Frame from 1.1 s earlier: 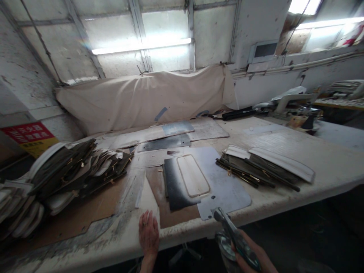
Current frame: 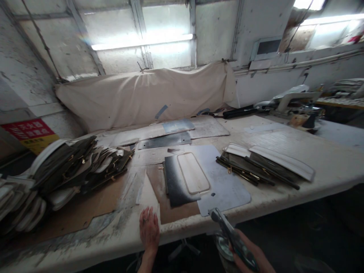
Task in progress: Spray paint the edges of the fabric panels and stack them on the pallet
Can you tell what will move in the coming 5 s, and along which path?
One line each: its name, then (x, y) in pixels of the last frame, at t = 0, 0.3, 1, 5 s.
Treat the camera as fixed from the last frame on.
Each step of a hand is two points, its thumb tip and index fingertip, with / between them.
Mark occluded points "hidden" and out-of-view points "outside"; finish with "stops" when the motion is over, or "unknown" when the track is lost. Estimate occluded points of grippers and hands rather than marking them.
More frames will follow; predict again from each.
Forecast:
metal spray gun with green hose: (230, 238) (225, 237) (235, 218) (186, 150)
right hand: (230, 252)/(225, 241) (225, 251)/(219, 239) (233, 226)/(230, 222) (186, 148)/(186, 148)

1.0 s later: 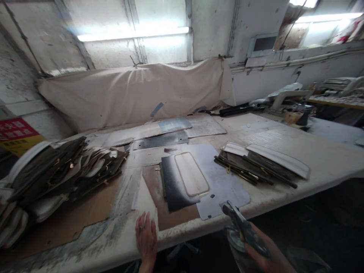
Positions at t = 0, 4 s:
metal spray gun with green hose: (241, 231) (185, 152)
right hand: (241, 240)/(236, 234) (184, 150)/(185, 150)

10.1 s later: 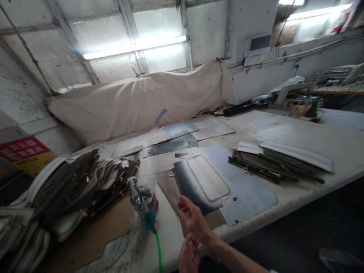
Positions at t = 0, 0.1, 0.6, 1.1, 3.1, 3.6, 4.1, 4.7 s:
black masking sheet with white overspray: (188, 187) (188, 187) (199, 187) (194, 184) (191, 166) hidden hidden hidden
right hand: (182, 213)/(180, 199) (214, 211)/(208, 201) (253, 214)/(241, 208) (248, 210)/(238, 205) unknown

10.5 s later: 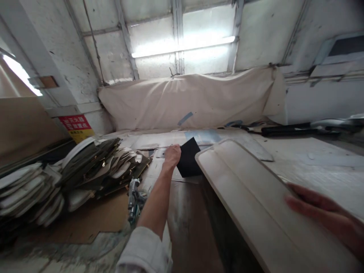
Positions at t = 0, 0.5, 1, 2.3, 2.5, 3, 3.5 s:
black masking sheet with white overspray: (189, 159) (198, 150) (200, 151) (193, 159) (192, 162) (203, 210) (195, 215)
olive fabric panel with white flap: (262, 212) (208, 210) (214, 206) (211, 208) (212, 206) (225, 208) (218, 208)
left hand: (179, 147)/(178, 150) (187, 136)/(185, 139) (188, 139)/(185, 143) (178, 149)/(177, 153) (177, 155)/(176, 159) (198, 243)/(199, 247) (200, 254)/(196, 257)
right hand: (287, 200)/(278, 190) (219, 197)/(219, 202) (227, 198)/(228, 201) (213, 202)/(211, 199) (224, 202)/(223, 203) (227, 202)/(223, 201) (209, 208)/(206, 201)

